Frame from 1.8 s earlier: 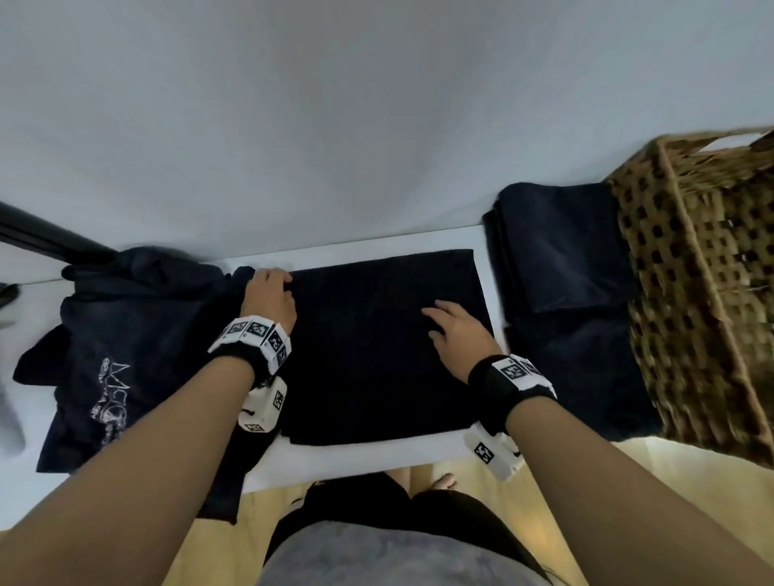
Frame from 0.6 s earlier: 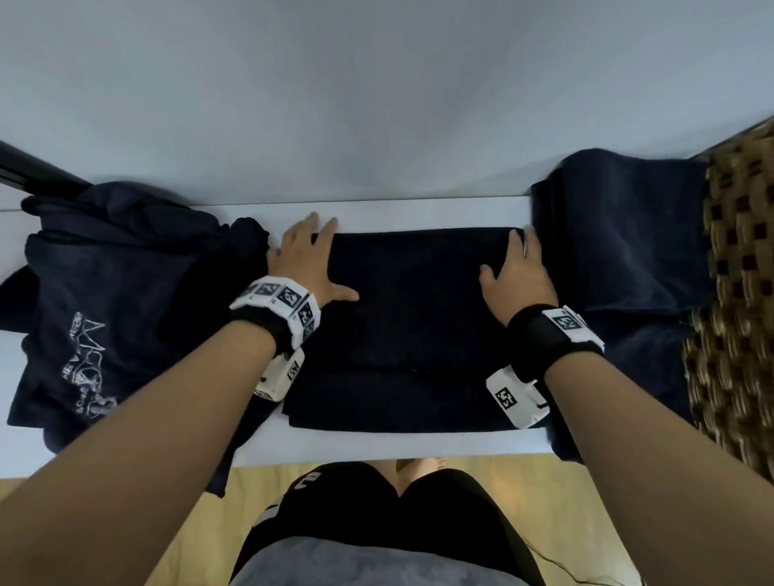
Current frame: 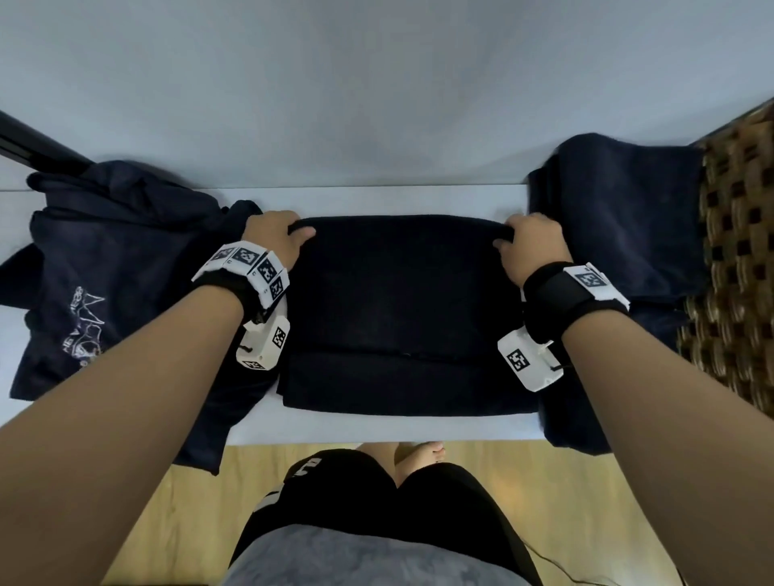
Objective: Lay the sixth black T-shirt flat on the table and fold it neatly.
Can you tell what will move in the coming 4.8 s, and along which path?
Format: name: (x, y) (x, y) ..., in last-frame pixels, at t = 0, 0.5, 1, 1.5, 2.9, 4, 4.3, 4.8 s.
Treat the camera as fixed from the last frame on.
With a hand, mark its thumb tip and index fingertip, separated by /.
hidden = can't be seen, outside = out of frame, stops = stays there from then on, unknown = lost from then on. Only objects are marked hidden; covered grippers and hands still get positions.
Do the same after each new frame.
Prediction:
black T-shirt: (405, 314) (401, 312) (400, 328) (404, 314) (401, 324) (396, 353) stops
left hand: (311, 224)/(298, 233) (365, 359)/(355, 331) (315, 403)/(300, 393) (305, 310)/(306, 307) (322, 335)/(310, 306) (335, 355)/(329, 348) (377, 319)/(369, 308) (408, 284)/(401, 280)
right hand: (498, 239)/(509, 238) (436, 360)/(434, 339) (462, 394)/(460, 370) (504, 300)/(505, 306) (461, 357)/(498, 293) (441, 354)/(442, 347) (430, 376)/(464, 355) (441, 407)/(447, 415)

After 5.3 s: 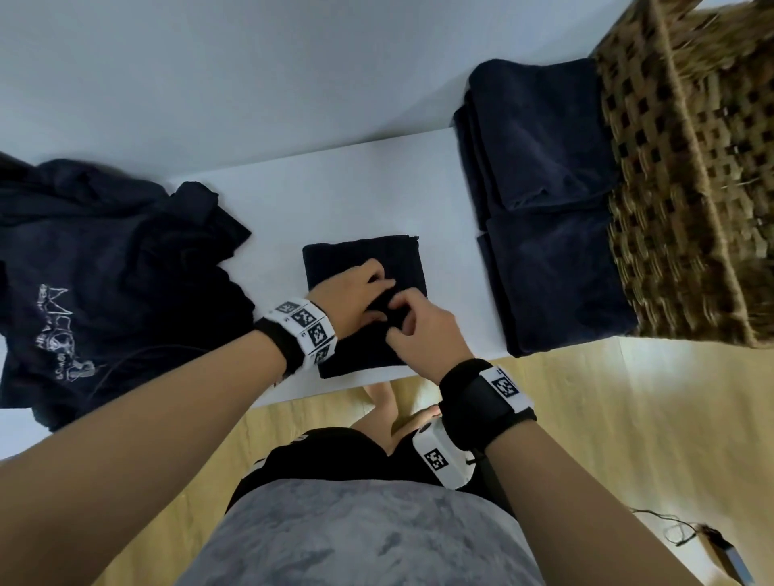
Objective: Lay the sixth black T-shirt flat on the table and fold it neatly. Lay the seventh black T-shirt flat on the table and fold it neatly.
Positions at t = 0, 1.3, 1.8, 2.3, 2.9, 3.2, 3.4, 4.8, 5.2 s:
black T-shirt: (366, 302) (562, 284) (560, 283) (572, 281) stops
black T-shirt with white logo: (109, 290) (109, 290) (109, 290) (109, 290) (109, 290) (125, 291) (126, 290) (458, 424) (413, 332)
left hand: (386, 309)/(391, 277) (553, 291)/(538, 270) (567, 273)/(534, 282) (342, 293)/(348, 305) (137, 318)/(129, 322) (136, 314)/(117, 300) (127, 319)/(123, 312) unknown
right hand: (393, 331)/(391, 309) (605, 279)/(629, 264) (597, 288)/(613, 240) (469, 262)/(459, 255) (254, 324)/(254, 319) (214, 296)/(214, 290) (222, 300)/(222, 294) unknown

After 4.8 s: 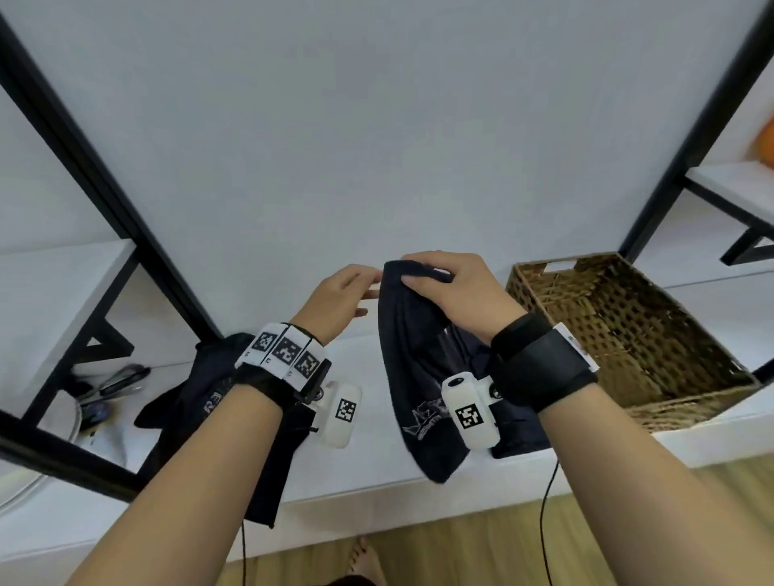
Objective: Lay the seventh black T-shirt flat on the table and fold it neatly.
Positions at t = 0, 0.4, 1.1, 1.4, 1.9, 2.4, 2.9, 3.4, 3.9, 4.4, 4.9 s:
black T-shirt with white logo: (423, 369) (413, 370) (361, 410) (378, 450) (386, 425) (379, 423) (372, 425) (382, 407) stops
left hand: (372, 275)/(383, 280) (380, 386)/(388, 385) (373, 358)/(379, 323) (358, 401)/(364, 369) (331, 366)/(334, 363) (322, 409)/(322, 389) (324, 397)/(315, 388) (322, 346)/(327, 332) (352, 383)/(344, 362) (355, 408)/(349, 387) (349, 408)/(352, 363)
right hand: (407, 276)/(395, 262) (448, 302)/(423, 287) (421, 386)/(392, 423) (427, 425)/(424, 401) (449, 385)/(452, 371) (432, 390)/(432, 390) (415, 380)/(425, 385) (434, 342)/(426, 333) (420, 380)/(426, 379) (405, 364)/(426, 380) (413, 355)/(410, 341)

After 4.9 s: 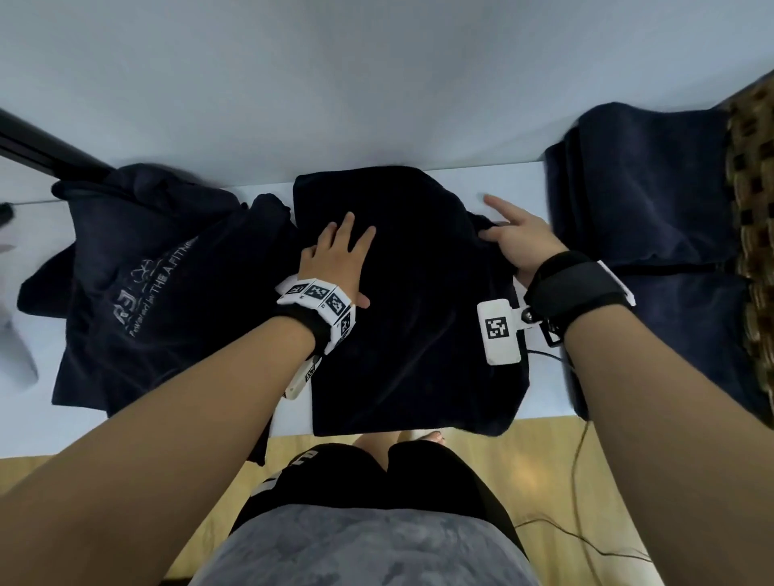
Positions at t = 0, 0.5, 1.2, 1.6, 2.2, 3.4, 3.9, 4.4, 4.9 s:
black T-shirt with white logo: (411, 302) (415, 300) (419, 294) (422, 296) (425, 316) (416, 334) (413, 302) stops
left hand: (362, 305)/(367, 227) (360, 308)/(368, 227) (359, 304)/(368, 228) (368, 312)/(353, 286) (338, 403)/(320, 443) (275, 332)/(270, 344) (289, 283)/(283, 275) (291, 395)/(289, 424) (325, 442)/(318, 453)
right hand: (482, 234)/(477, 199) (497, 221)/(525, 204) (467, 369)/(477, 320) (487, 420)/(478, 363) (505, 426)/(525, 412) (548, 320)/(566, 355) (529, 279)/(542, 252) (476, 430)/(484, 458) (500, 433)/(505, 428)

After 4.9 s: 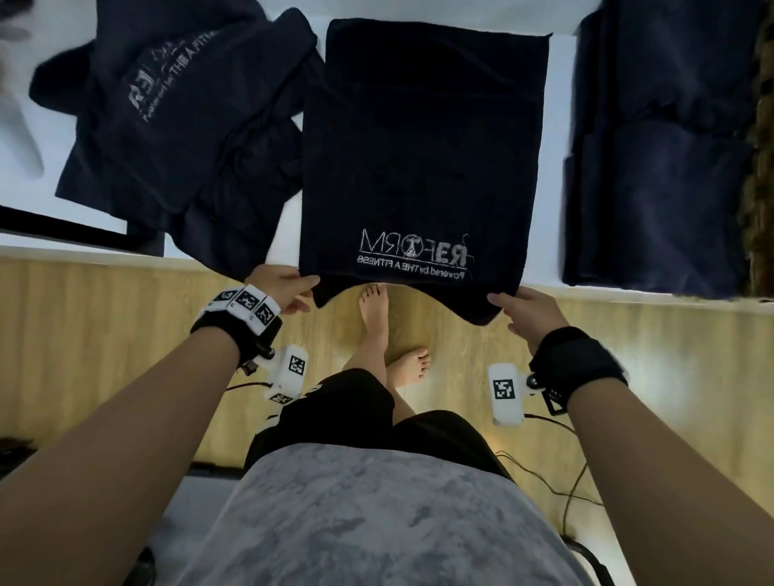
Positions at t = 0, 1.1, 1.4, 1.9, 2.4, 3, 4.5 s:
black T-shirt with white logo: (423, 163) (433, 107) (429, 107) (431, 123) (431, 96) outside (432, 28)
left hand: (319, 279)/(311, 288) (326, 59)/(321, 28) outside/(323, 12) (354, 45)/(348, 31) (322, 2)/(317, 6) unknown
right hand: (488, 295)/(493, 291) (557, 54)/(558, 67) (559, 26)/(547, 47) (529, 50)/(531, 49) (589, 5)/(593, 14) unknown

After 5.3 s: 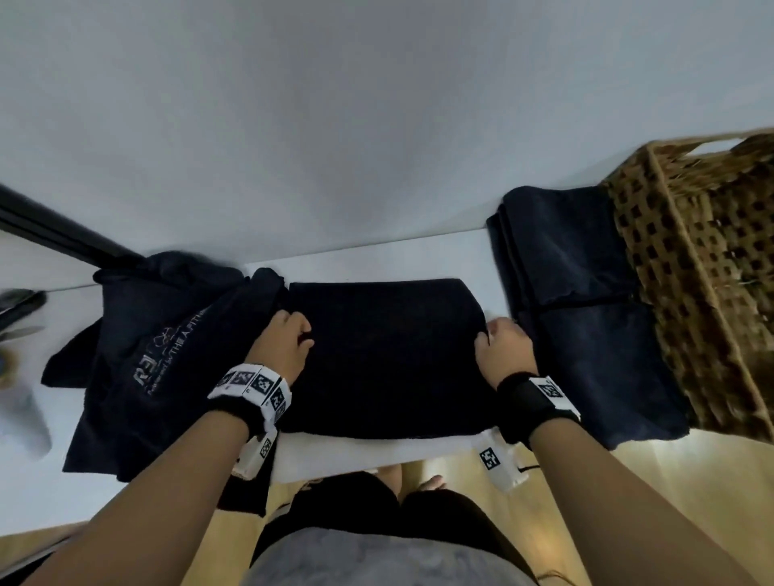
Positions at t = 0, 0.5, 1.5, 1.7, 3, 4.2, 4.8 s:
black T-shirt with white logo: (385, 358) (385, 356) (389, 354) (392, 353) (393, 342) (394, 367) (391, 373)
left hand: (310, 341)/(305, 331) (342, 361)/(356, 298) (345, 362)/(356, 299) (344, 362)/(356, 298) (315, 322)/(307, 325) (352, 353)/(341, 340) (340, 379)/(339, 374)
right hand: (483, 334)/(488, 331) (450, 294)/(461, 288) (454, 309)/(447, 286) (472, 319)/(482, 288) (474, 326)/(485, 319) (422, 387)/(433, 333) (423, 361)/(424, 360)

